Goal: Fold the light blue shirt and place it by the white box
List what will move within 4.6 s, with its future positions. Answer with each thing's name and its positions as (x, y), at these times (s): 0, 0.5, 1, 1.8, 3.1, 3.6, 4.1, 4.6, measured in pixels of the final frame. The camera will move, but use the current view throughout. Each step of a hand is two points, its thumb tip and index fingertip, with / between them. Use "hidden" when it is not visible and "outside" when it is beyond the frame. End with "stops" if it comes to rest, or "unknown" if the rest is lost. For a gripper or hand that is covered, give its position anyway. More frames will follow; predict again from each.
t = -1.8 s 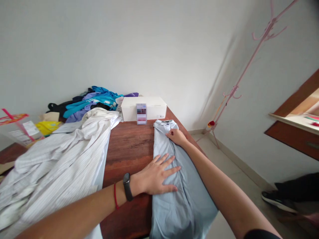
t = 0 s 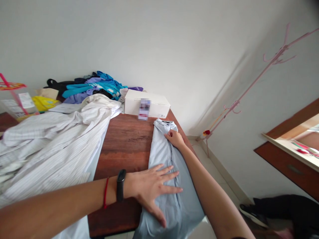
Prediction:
light blue shirt: (171, 176) (171, 175) (170, 173) (168, 190) (173, 216) (169, 190) (167, 185) (168, 184)
left hand: (164, 226)/(184, 189) outside/(181, 218) (149, 235)/(181, 219) (129, 219)/(163, 215) outside (153, 201)/(154, 204) (142, 198)/(146, 167) (112, 227)/(143, 207)
right hand: (166, 135)/(170, 137) (166, 135)/(170, 137) (165, 136)/(168, 138) (204, 218)/(195, 199) outside (202, 210)/(193, 205) (197, 189)/(199, 204) (203, 210)/(194, 192)

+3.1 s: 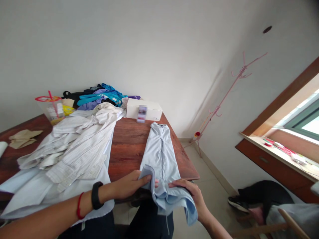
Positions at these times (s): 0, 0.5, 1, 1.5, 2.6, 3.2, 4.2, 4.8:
light blue shirt: (161, 171) (160, 163) (159, 163) (160, 162) (161, 162) (163, 164) (158, 180) (157, 182)
left hand: (154, 175)/(158, 186) (149, 164)/(150, 169) (143, 167)/(145, 150) (125, 184)/(144, 170) (148, 155)/(150, 166) (150, 169)/(157, 158) (131, 215)/(135, 206) (141, 221)/(148, 205)
right hand: (176, 196)/(171, 186) (178, 168)/(175, 170) (178, 162)/(180, 173) (182, 175)/(176, 166) (182, 167)/(180, 176) (186, 172)/(180, 170) (176, 203)/(174, 199) (167, 212)/(163, 209)

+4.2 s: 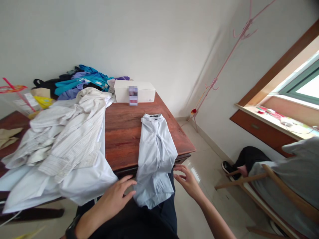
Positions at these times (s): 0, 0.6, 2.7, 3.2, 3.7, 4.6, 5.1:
light blue shirt: (156, 158) (156, 159) (158, 168) (157, 168) (157, 166) (158, 146) (158, 144)
left hand: (134, 189)/(137, 182) (143, 192)/(149, 179) (137, 202)/(147, 188) (136, 213)/(134, 216) (135, 178)/(141, 177) (145, 125)/(145, 127) (148, 118)/(146, 118)
right hand: (174, 174)/(173, 171) (166, 181)/(163, 180) (184, 205)/(178, 182) unknown

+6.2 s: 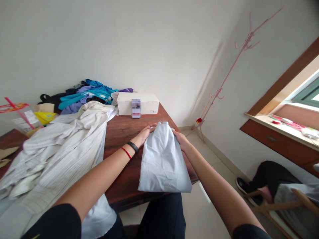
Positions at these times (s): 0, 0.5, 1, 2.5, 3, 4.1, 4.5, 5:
light blue shirt: (163, 161) (163, 162) (163, 162) (164, 161) (162, 174) (164, 161) (162, 168) (160, 182)
left hand: (157, 129)/(157, 126) (154, 132)/(155, 128) (159, 155)/(161, 140) (150, 177)/(150, 156) (137, 199)/(142, 201) (154, 178)/(156, 168) (150, 179)/(149, 171) (132, 204)/(161, 200)
right hand: (171, 129)/(168, 134) (171, 131)/(171, 131) (160, 146)/(159, 136) (186, 176)/(179, 164) (182, 197)/(171, 177) (186, 160)/(180, 159) (177, 203)/(166, 166) (180, 202)/(162, 188)

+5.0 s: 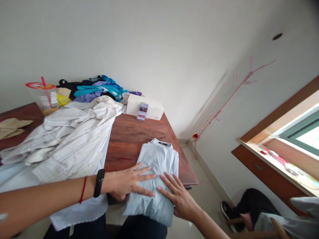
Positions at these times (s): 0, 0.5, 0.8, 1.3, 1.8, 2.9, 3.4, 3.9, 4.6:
light blue shirt: (156, 181) (158, 176) (159, 154) (156, 153) (155, 153) (159, 172) (161, 161) (159, 163) (155, 165)
left hand: (127, 196)/(156, 195) (136, 182)/(157, 178) (141, 162)/(154, 155) (161, 154)/(162, 145) (161, 174)/(163, 155) (143, 208)/(155, 172) (149, 166)/(145, 150) (144, 170)/(144, 154) (157, 163)/(159, 152)
right hand: (170, 205)/(156, 188) (171, 189)/(159, 172) (175, 160)/(167, 152) (159, 158)/(157, 147) (158, 169)/(157, 154) (174, 191)/(167, 190) (164, 153)/(163, 147) (161, 146)/(162, 148) (159, 155)/(158, 147)

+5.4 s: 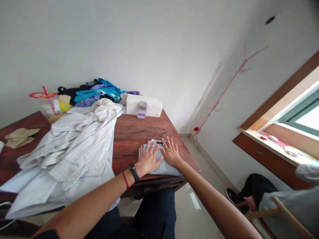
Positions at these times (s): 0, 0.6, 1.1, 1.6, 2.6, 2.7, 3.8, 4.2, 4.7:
light blue shirt: (159, 160) (161, 159) (160, 159) (159, 159) (142, 142) (142, 141) (157, 131) (160, 126) (159, 121)
left hand: (162, 157)/(159, 145) (157, 157)/(154, 144) (154, 140)/(153, 138) (152, 139)/(153, 140) (136, 124)/(137, 125) (136, 124)/(137, 125) (140, 129)/(141, 128) (140, 132)/(142, 132) (141, 134)/(142, 133)
right hand: (161, 148)/(162, 139) (171, 153)/(171, 147) (167, 145)/(169, 142) (168, 142)/(169, 146) (153, 134)/(150, 132) (152, 135)/(150, 133) (161, 139)/(154, 132) (161, 133)/(157, 126) (161, 128)/(156, 122)

